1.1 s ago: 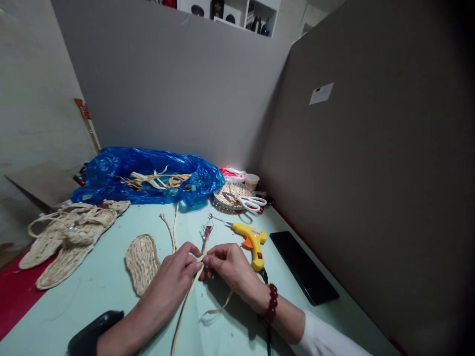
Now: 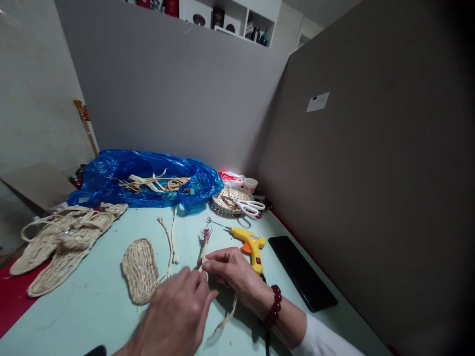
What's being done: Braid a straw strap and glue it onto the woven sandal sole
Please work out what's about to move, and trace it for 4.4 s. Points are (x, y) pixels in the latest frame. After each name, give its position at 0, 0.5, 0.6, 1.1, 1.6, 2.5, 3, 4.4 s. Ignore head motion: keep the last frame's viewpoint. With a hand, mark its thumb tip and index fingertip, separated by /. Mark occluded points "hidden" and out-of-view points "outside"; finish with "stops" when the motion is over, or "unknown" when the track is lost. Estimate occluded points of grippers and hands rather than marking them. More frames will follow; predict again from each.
left hand: (203, 284)/(208, 288) (212, 258)/(210, 275) (211, 260)/(207, 278) (211, 261)/(203, 281) (211, 257)/(204, 280) (200, 297)/(214, 306) (207, 256)/(206, 266) (210, 274)/(204, 280)
right hand: (200, 264)/(202, 272) (212, 268)/(214, 281) (213, 269)/(214, 285) (206, 310)/(199, 300) (201, 264)/(202, 275) (204, 269)/(213, 287) (206, 262)/(206, 277) (191, 313)/(193, 305)

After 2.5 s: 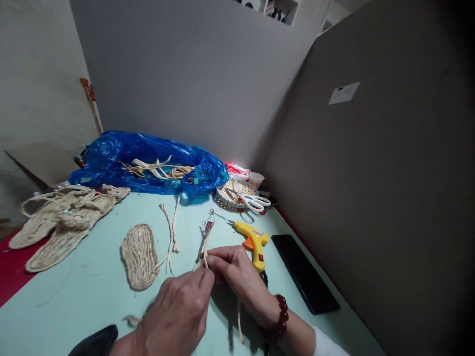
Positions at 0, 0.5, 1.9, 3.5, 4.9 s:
left hand: (198, 289)/(212, 299) (209, 249)/(207, 259) (211, 267)/(204, 272) (198, 295)/(209, 294) (210, 268)/(205, 283)
right hand: (205, 261)/(213, 281) (208, 255)/(207, 270) (189, 305)/(192, 297) (201, 265)/(203, 279) (203, 267)/(203, 268)

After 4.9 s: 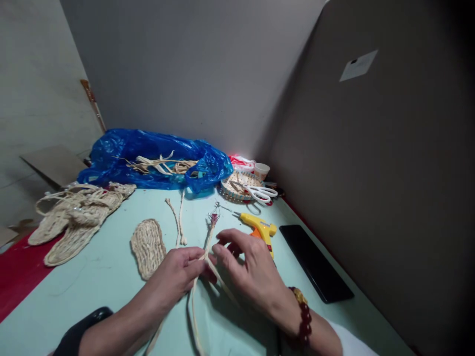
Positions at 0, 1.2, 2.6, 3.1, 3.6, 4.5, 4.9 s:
braided straw strap with loose strands: (206, 255) (204, 265) (209, 266) (206, 263) stops
left hand: (217, 259)/(214, 275) (205, 265)/(199, 281) (211, 257)/(200, 272) (211, 261)/(196, 275) (214, 263)/(204, 278) unknown
right hand: (211, 259)/(211, 260) (211, 261)/(210, 272) (215, 273)/(219, 288) (204, 288)/(202, 297) (201, 267)/(206, 267) (205, 268)/(208, 283) (203, 264)/(207, 280)

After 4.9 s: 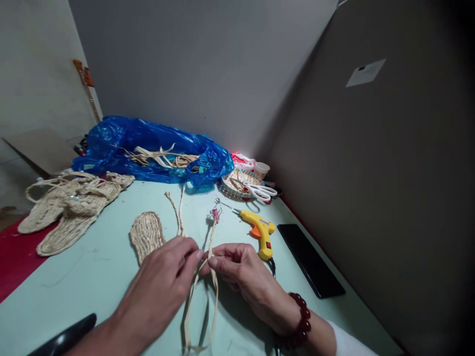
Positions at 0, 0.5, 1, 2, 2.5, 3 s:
right hand: (207, 258)/(210, 274) (207, 270)/(213, 288) (203, 307)/(199, 302) (209, 263)/(211, 289) (208, 263)/(204, 285) (209, 268)/(218, 291)

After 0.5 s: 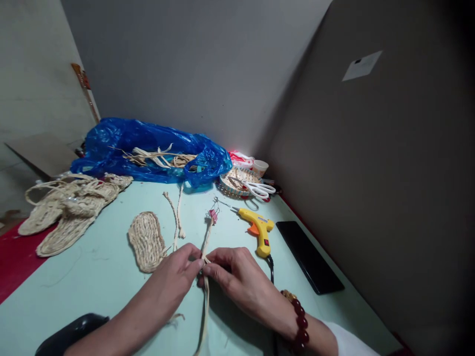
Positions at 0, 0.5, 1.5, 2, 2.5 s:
right hand: (204, 268)/(210, 285) (200, 304)/(197, 300) (206, 260)/(208, 286) (204, 261)/(200, 282) (205, 265)/(214, 288)

